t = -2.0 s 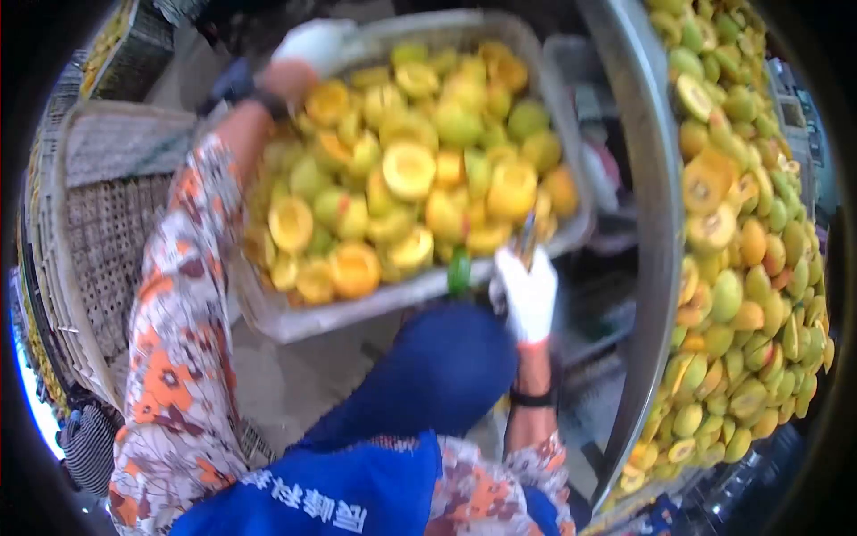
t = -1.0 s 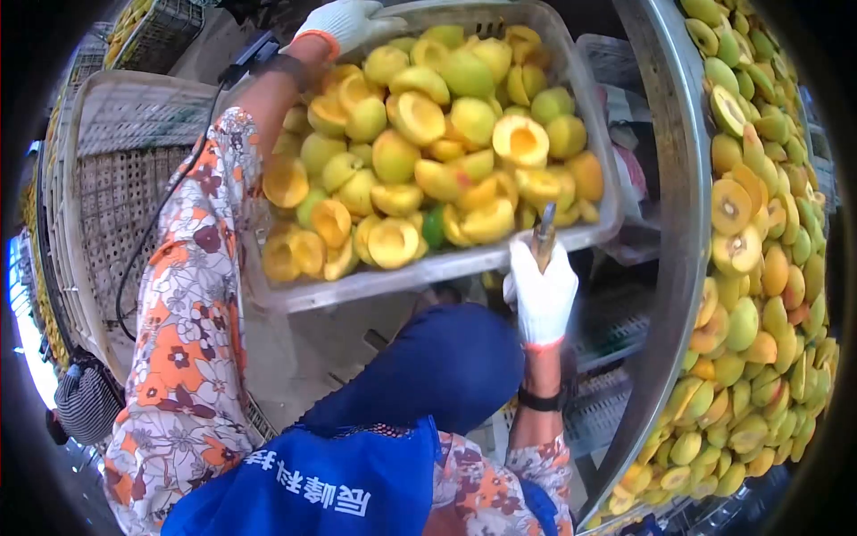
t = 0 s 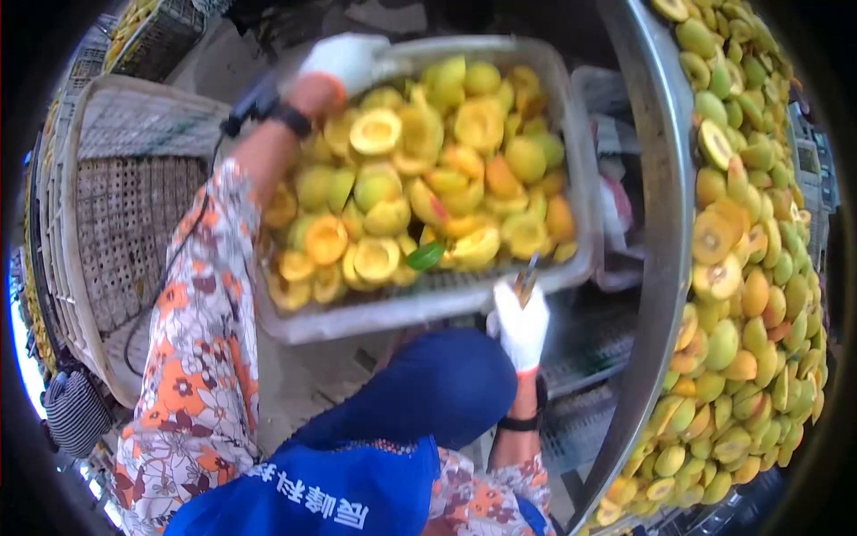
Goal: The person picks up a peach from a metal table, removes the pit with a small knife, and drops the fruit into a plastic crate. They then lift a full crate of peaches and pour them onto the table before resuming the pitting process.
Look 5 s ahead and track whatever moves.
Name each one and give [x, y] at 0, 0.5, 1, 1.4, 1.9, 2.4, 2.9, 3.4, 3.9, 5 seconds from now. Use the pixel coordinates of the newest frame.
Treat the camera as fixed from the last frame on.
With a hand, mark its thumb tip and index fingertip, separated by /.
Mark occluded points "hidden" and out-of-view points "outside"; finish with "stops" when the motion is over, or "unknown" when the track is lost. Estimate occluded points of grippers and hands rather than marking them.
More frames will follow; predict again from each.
small wooden-handled pitting knife: [526, 280] [526, 280] [560, 370] [549, 475] outside outside outside outside outside outside
yellow peach half: hidden hidden hidden hidden hidden hidden [621, 530] outside outside outside
left hand: [400, 59]/[381, 49] [401, 62]/[385, 49] [453, 113]/[457, 69] [503, 306]/[527, 281] [643, 383]/[669, 369] [732, 389]/[758, 372] outside/[647, 515] outside outside outside/[564, 534]
right hand: [500, 281]/[503, 284] [503, 286]/[503, 286] [535, 377]/[557, 360] [530, 478]/[537, 470] outside outside outside outside outside outside

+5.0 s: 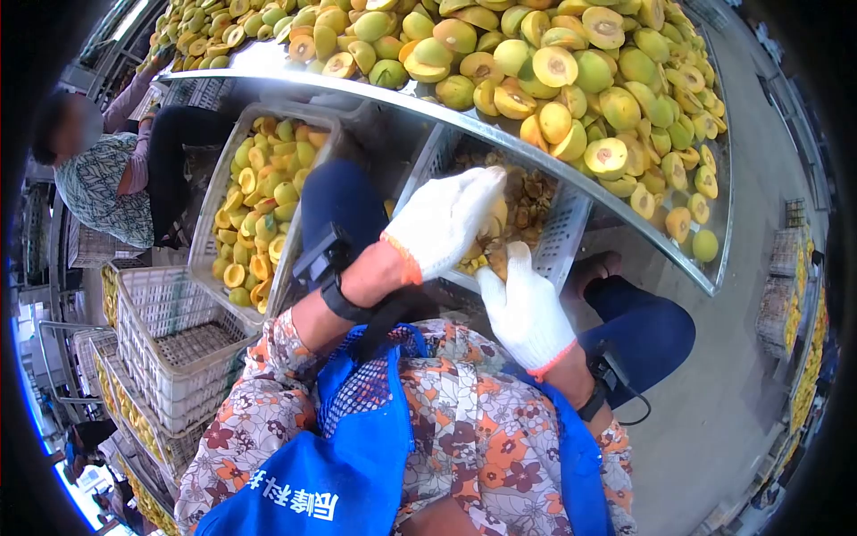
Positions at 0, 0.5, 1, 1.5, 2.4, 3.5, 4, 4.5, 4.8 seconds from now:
small wooden-handled pitting knife: [498, 255] [499, 247] [501, 244] [497, 265] [503, 275] [499, 262] [502, 256] [518, 236] [522, 236]
yellow peach half: [493, 214] [489, 220] [487, 219] [494, 227] [506, 242] [512, 238] [518, 221] [283, 178] hidden
left hand: [488, 184]/[492, 198] [505, 176]/[503, 195] [458, 156]/[503, 193] [510, 224]/[497, 220] [513, 220]/[520, 223] [516, 216]/[518, 223] [521, 211]/[536, 209] [267, 169]/[272, 160] [284, 155]/[276, 148]
right hand: [491, 290]/[490, 267] [487, 273]/[506, 246] [488, 271]/[500, 243] [484, 294]/[482, 278] [511, 271]/[497, 293] [501, 277]/[500, 297] [514, 257]/[499, 275] [520, 257]/[515, 262] [518, 257]/[521, 253]

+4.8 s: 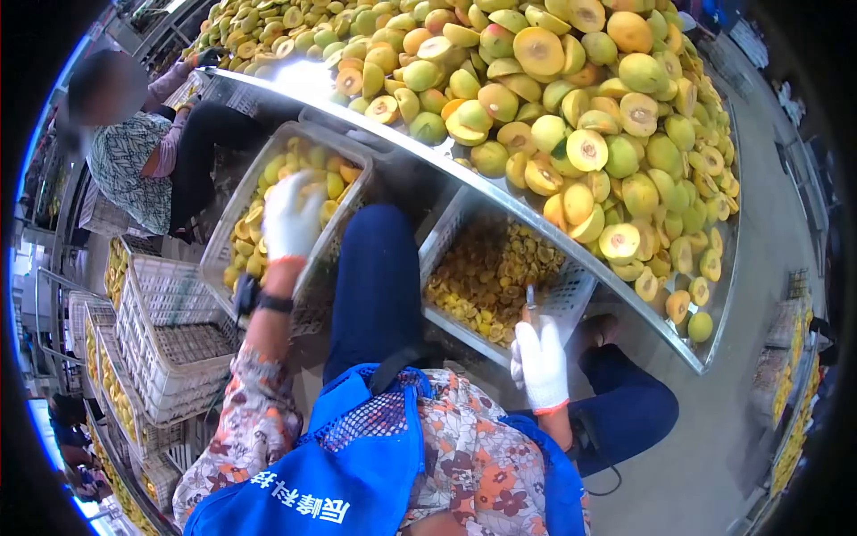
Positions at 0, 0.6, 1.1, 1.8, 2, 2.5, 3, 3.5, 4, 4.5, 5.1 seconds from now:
small wooden-handled pitting knife: [530, 308] [520, 311] [533, 270] [520, 293] [521, 296] [519, 310] [515, 319] [510, 317] [493, 324] [499, 318] [528, 318]
yellow peach half: hidden hidden [471, 183] [514, 255] [518, 260] [523, 273] [517, 285] [520, 279] [494, 288] [320, 235] hidden
left hand: [319, 192]/[312, 182] [471, 149]/[459, 111] [463, 149]/[479, 145] [500, 230]/[511, 227] [507, 242]/[518, 238] [511, 266]/[523, 254] [526, 271]/[530, 269] [517, 263]/[524, 263] [511, 296]/[517, 294] [309, 220]/[308, 216] [461, 145]/[457, 113]
right hand: [523, 327]/[527, 322] [510, 332]/[517, 326] [516, 293]/[535, 276] [507, 322]/[510, 305] [509, 330]/[507, 312] [506, 343]/[503, 326] [497, 338]/[503, 322] [518, 322]/[511, 341] [516, 318]/[478, 329] [518, 317]/[490, 329] [522, 341]/[526, 329]

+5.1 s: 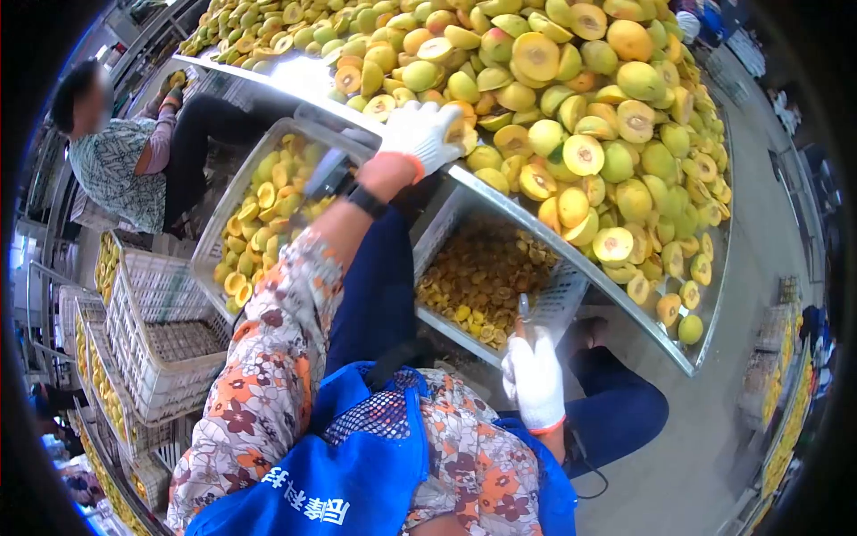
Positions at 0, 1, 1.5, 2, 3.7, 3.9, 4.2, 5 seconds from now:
small wooden-handled pitting knife: [522, 319] [514, 284] [509, 300] [509, 309] [518, 312] [516, 320] [504, 317] [481, 276]
yellow peach half: [457, 133] [494, 249] [508, 267] [514, 273] [415, 201] hidden hidden hidden
orange-yellow peach half: [457, 115] [457, 115] [457, 115] [457, 115] [457, 115] [457, 115] [459, 118] [460, 241]
left hand: [458, 146]/[455, 114] [479, 205]/[503, 218] [501, 240]/[513, 244] [519, 246]/[518, 258] [386, 167]/[423, 170] [311, 178]/[298, 162] [450, 123]/[444, 106] [444, 203]/[469, 213]
right hand: [517, 342]/[520, 330] [496, 306]/[520, 285] [493, 324]/[505, 307] [495, 338]/[496, 323] [525, 327]/[507, 332] [508, 337]/[507, 339] [494, 338]/[506, 330] [466, 300]/[491, 278]

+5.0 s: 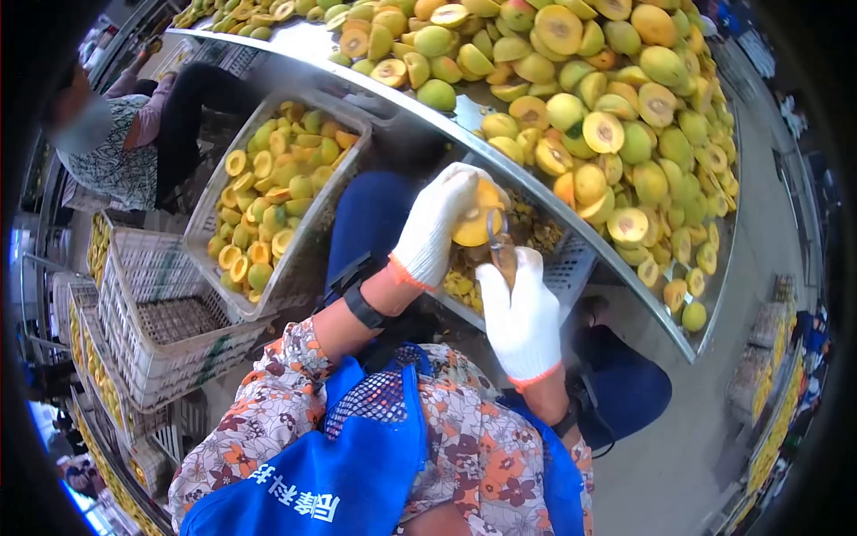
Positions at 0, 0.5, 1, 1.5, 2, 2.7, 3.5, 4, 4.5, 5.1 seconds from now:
small wooden-handled pitting knife: [501, 251] [508, 266] [521, 275] [507, 286] [511, 300] [508, 289] [556, 291] [542, 270] stops
orange-yellow peach half: [477, 213] [506, 234] [522, 239] [518, 255] [521, 260] hidden hidden hidden hidden hidden
yellow-green peach half: [505, 150] [505, 150] [505, 150] [505, 150] [505, 150] [505, 150] [499, 131] [516, 225] [521, 239] [524, 249]
left hand: [464, 171]/[490, 184] [495, 203]/[505, 208] [521, 220]/[518, 221] [517, 238]/[526, 240] [534, 254]/[540, 262] [276, 158]/[276, 155] [503, 136]/[499, 112] [497, 197]/[527, 205] [501, 217]/[529, 216] [508, 225]/[531, 224]
right hand: [485, 275]/[511, 253] [489, 291]/[515, 267] [503, 312]/[498, 289] [506, 302]/[496, 296] [525, 304]/[504, 319] [512, 304]/[502, 313] [545, 308]/[547, 298] [516, 299]/[535, 276] [525, 309]/[535, 288] [530, 306]/[536, 284]

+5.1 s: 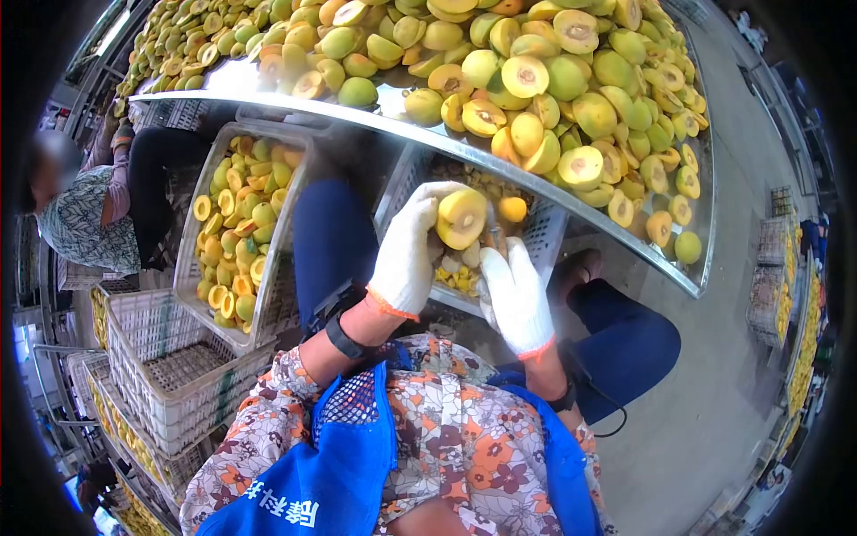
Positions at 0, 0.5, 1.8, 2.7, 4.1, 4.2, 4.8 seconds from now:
small wooden-handled pitting knife: [494, 234] [487, 242] [482, 251] [472, 255] [473, 234] [470, 235] [465, 255]
yellow-green peach half: [461, 218] [460, 215] [482, 210] hidden hidden hidden hidden
yellow peach half: hidden hidden hidden hidden [441, 210] [442, 212] [452, 227]
left hand: [429, 199]/[459, 190] [428, 197]/[457, 189] [477, 196]/[484, 202] [255, 163]/[257, 158] [414, 210]/[447, 186] [408, 199]/[445, 190] [442, 205]/[469, 208]
right hand: [487, 276]/[484, 251] [471, 266]/[488, 246] [478, 270]/[468, 263] [476, 275]/[467, 284] [456, 263]/[470, 238] [454, 267]/[472, 239] [457, 295]/[452, 275]

